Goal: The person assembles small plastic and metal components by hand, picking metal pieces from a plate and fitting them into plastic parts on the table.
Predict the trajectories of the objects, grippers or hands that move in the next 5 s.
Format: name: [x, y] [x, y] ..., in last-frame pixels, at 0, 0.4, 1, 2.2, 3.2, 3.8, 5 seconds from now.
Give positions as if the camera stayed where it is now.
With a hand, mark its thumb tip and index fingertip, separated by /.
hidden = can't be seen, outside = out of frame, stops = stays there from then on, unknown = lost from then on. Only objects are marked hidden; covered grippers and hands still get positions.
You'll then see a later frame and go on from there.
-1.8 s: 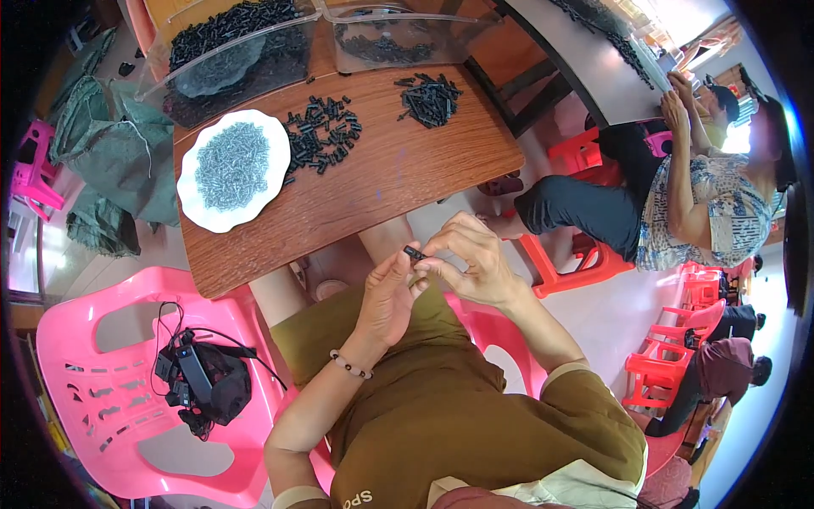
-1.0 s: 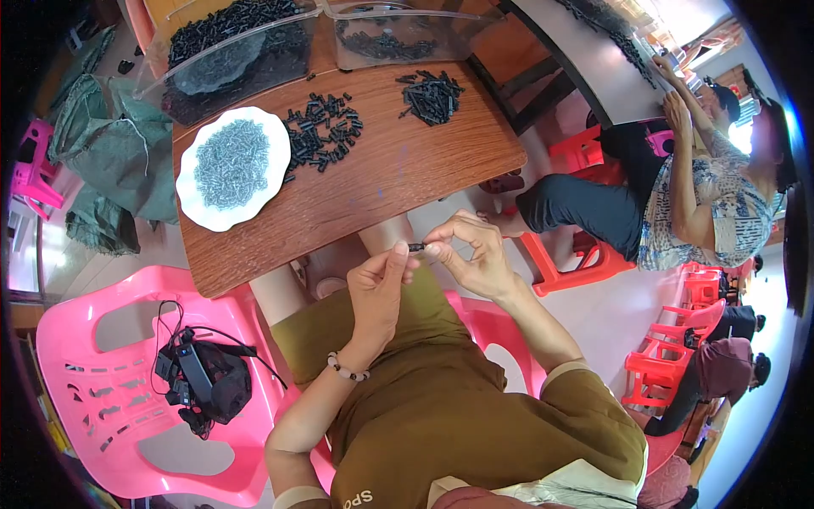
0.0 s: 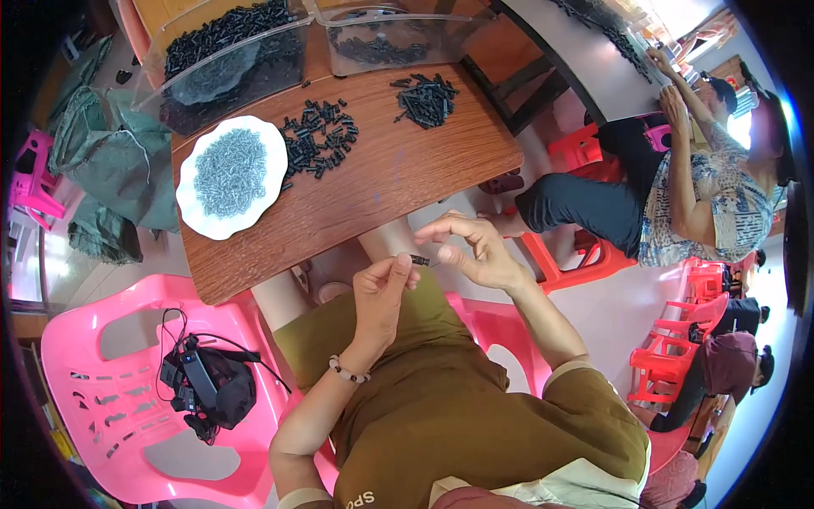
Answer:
small black plastic assembly: [420, 260] [425, 268] [426, 265] [400, 116] hidden hidden hidden
left hand: [404, 257]/[418, 267] [412, 263]/[423, 276] [419, 269]/[428, 264] [375, 249]/[390, 245] [385, 251]/[398, 252] [384, 249]/[399, 248] [380, 241]/[398, 249]
right hand: [438, 252]/[426, 235] [431, 294]/[407, 255] [428, 291]/[415, 259] [414, 121]/[415, 110] [365, 143]/[365, 137] [356, 144]/[354, 134] [374, 146]/[379, 145]

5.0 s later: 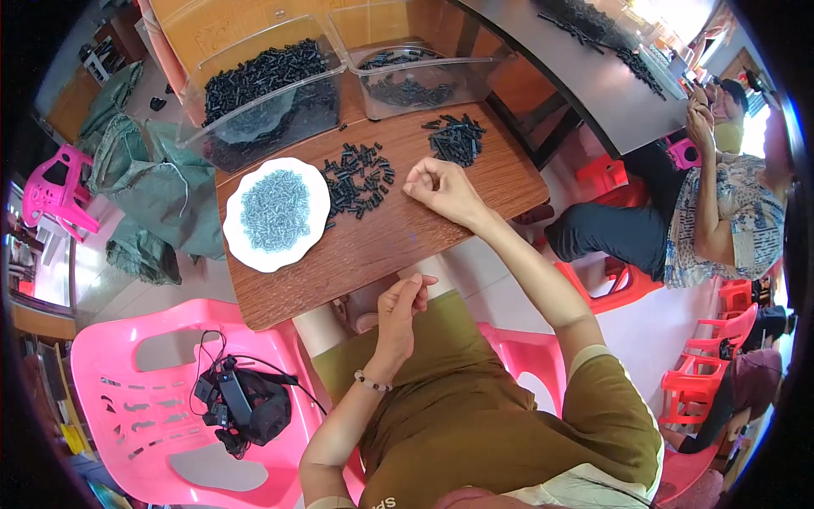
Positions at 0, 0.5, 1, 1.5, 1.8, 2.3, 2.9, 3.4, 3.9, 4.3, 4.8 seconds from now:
small black plastic sleeve: hidden [389, 179] [393, 263] hidden hidden hidden hidden hidden [280, 228] [282, 227] [322, 239]
tiny metal spring: hidden hidden hidden hidden hidden hidden [293, 189] [284, 206] [277, 210] [279, 198] [317, 224]
left hand: [416, 277]/[433, 284] [418, 278]/[434, 284] [384, 268]/[393, 258] [368, 265]/[374, 255] [373, 266]/[378, 252] [383, 268]/[388, 255] [293, 233]/[299, 230] [287, 214]/[288, 216] [271, 220]/[277, 222] [272, 219]/[279, 221] [310, 231]/[320, 232]
right hand: [410, 187]/[414, 187] [397, 181]/[404, 175] [411, 269]/[408, 258] [349, 182]/[344, 186] [316, 199]/[315, 194] [313, 226]/[314, 225] [295, 186]/[296, 193] [288, 202]/[288, 206] [279, 203]/[279, 205] [281, 195]/[281, 196] [323, 219]/[323, 222]

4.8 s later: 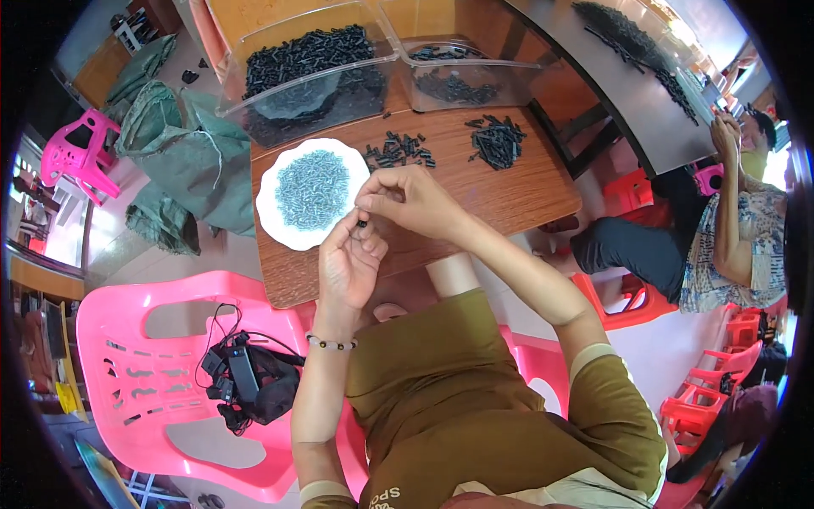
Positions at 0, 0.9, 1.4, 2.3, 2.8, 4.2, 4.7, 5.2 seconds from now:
small black plastic sleeve: [361, 223] [433, 246] [448, 253] [439, 248] [437, 248] [451, 254] [460, 260] [467, 264]
thin black plastic pin: hidden hidden [471, 253] [483, 243] [489, 238] [476, 263] [474, 271] [474, 278]
left hand: [349, 213]/[360, 215] [418, 235]/[433, 246] [429, 244]/[447, 253] [429, 250]/[438, 240] [427, 247]/[439, 239] [442, 255]/[453, 246] [450, 263]/[462, 254] [459, 266]/[466, 259]
right hand: [365, 203]/[364, 206] [452, 248]/[447, 233] [466, 260]/[464, 249] [478, 241]/[467, 239] [495, 234]/[480, 229] [484, 271]/[479, 258] [482, 283]/[483, 270] [484, 283]/[481, 272]

